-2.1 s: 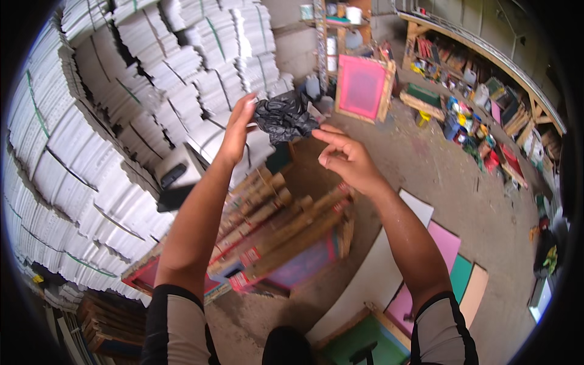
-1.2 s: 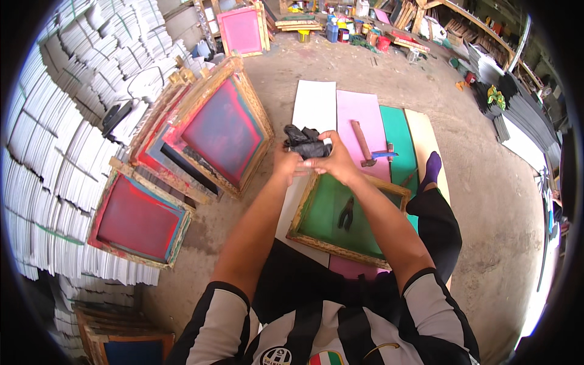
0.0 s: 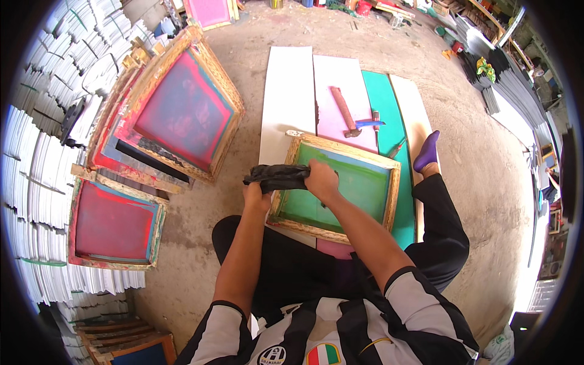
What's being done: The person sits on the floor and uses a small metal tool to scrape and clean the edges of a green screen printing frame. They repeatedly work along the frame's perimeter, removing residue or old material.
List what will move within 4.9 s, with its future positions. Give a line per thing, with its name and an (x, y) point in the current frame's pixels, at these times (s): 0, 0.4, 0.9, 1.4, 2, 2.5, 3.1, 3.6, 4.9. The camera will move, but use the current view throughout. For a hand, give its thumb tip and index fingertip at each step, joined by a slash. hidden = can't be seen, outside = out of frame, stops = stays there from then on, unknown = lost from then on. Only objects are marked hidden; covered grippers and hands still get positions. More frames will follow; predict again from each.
black plastic bag: (278, 176) (282, 174) (267, 173) (221, 187) (234, 196) (233, 205) stops
green screen printing frame: (336, 190) (336, 190) (336, 190) (336, 190) (336, 190) (336, 192) (354, 192) (352, 194) (352, 189)
small red-handled screwdriver: (395, 149) (395, 149) (395, 149) (395, 149) (395, 149) (395, 149) (395, 149) (401, 147) (342, 190)
left hand: (261, 173)/(258, 168) (269, 173)/(261, 168) (252, 191)/(253, 187) (208, 204)/(205, 207) (224, 197)/(216, 195) (280, 201)/(269, 194) (297, 199)/(288, 191) (298, 203)/(289, 190) (294, 203)/(281, 200)
right hand: (308, 178)/(311, 168) (282, 186)/(280, 180) (270, 198)/(271, 170) (251, 198)/(245, 188) (304, 213)/(304, 197) (384, 193)/(397, 182) (389, 174)/(396, 164) (392, 150)/(401, 154) (341, 196)/(343, 188)

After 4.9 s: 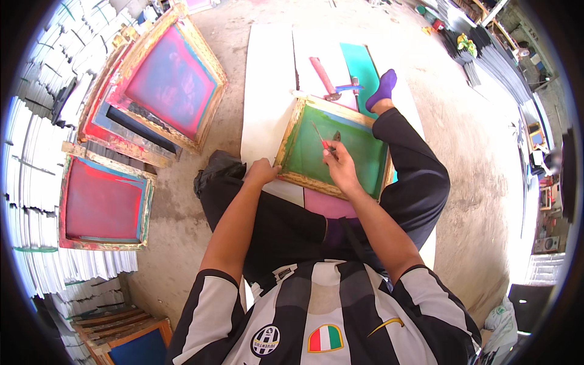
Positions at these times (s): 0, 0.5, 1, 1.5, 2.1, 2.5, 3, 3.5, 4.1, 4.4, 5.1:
small red-handled screwdriver: (325, 144) (329, 154) (313, 155) (299, 163) (303, 168) (301, 168) (300, 169) (301, 168) (293, 169) stops
left hand: (279, 167)/(266, 166) (283, 175)/(278, 168) (288, 175)/(281, 164) (291, 199)/(281, 169) (290, 194)/(279, 170) (281, 176)/(275, 177) (282, 169)/(274, 174) (280, 168)/(275, 172) (280, 173)/(275, 176) (282, 177)/(278, 177) (280, 184)/(282, 180)
right hand: (324, 152)/(326, 145) (329, 164)/(329, 155) (316, 166)/(315, 160) (305, 175)/(299, 165) (311, 180)/(307, 171) (311, 182)/(307, 172) (307, 185)/(302, 175) (310, 182)/(305, 172) (302, 183)/(296, 173) stops

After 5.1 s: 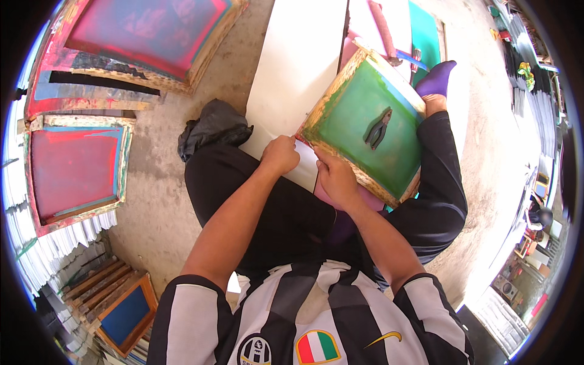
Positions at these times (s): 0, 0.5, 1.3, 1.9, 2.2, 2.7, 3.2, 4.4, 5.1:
left hand: (292, 153)/(293, 145) (289, 149)/(290, 144) (286, 150)/(289, 135) (291, 146)/(292, 143) (290, 144)/(291, 143) stops

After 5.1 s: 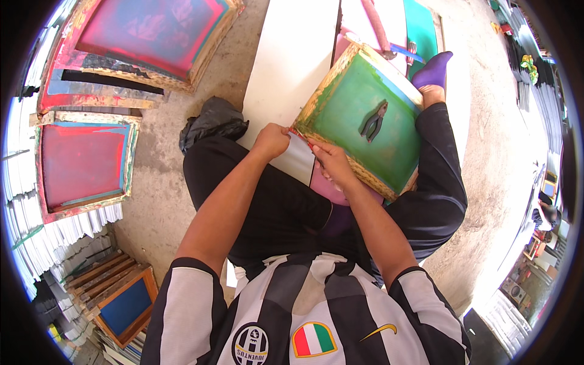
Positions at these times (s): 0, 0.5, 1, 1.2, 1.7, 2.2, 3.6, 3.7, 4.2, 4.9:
right hand: (315, 147)/(308, 143) (319, 150)/(315, 141) (317, 151)/(314, 142) (317, 153)/(312, 142) (314, 158)/(308, 141) (312, 159)/(308, 141) (315, 153)/(312, 143) (317, 153)/(314, 143) (317, 148)/(314, 139) (313, 148)/(308, 136)

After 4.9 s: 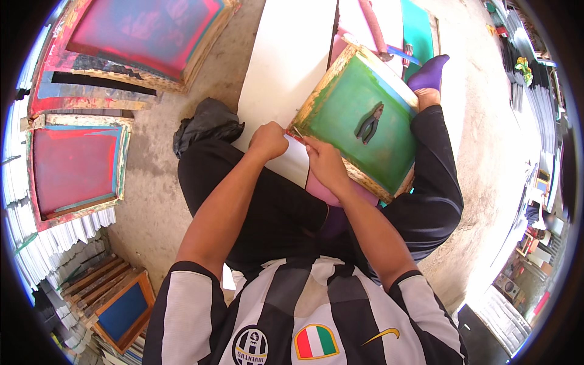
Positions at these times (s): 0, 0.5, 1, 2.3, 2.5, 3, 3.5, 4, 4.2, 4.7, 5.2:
small red-handled screwdriver: (304, 139) (304, 143) (302, 142) (310, 134) (307, 132) (303, 131) (309, 134) (307, 134) (315, 145) (306, 133) (307, 132)
right hand: (309, 150)/(304, 138) (306, 149)/(304, 139) (307, 146)/(305, 135) (315, 142)/(313, 132) (314, 142)/(312, 134) (311, 144)/(309, 137) (313, 145)/(313, 136) (315, 134)/(311, 124) (318, 140)/(309, 139) (316, 145)/(312, 137) (315, 146)/(311, 138)

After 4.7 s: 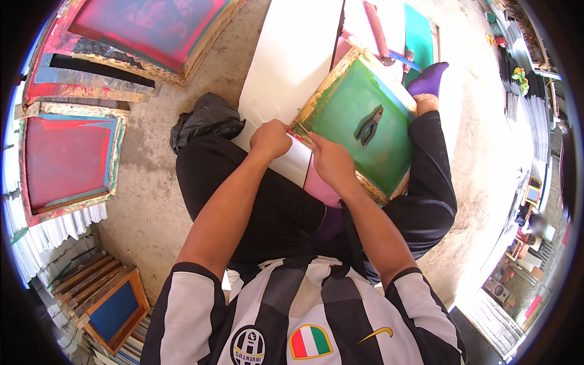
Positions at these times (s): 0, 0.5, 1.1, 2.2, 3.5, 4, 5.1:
small red-handled screwdriver: (308, 133) (307, 132) (306, 136) (310, 135) (308, 137) (314, 146) (307, 132)

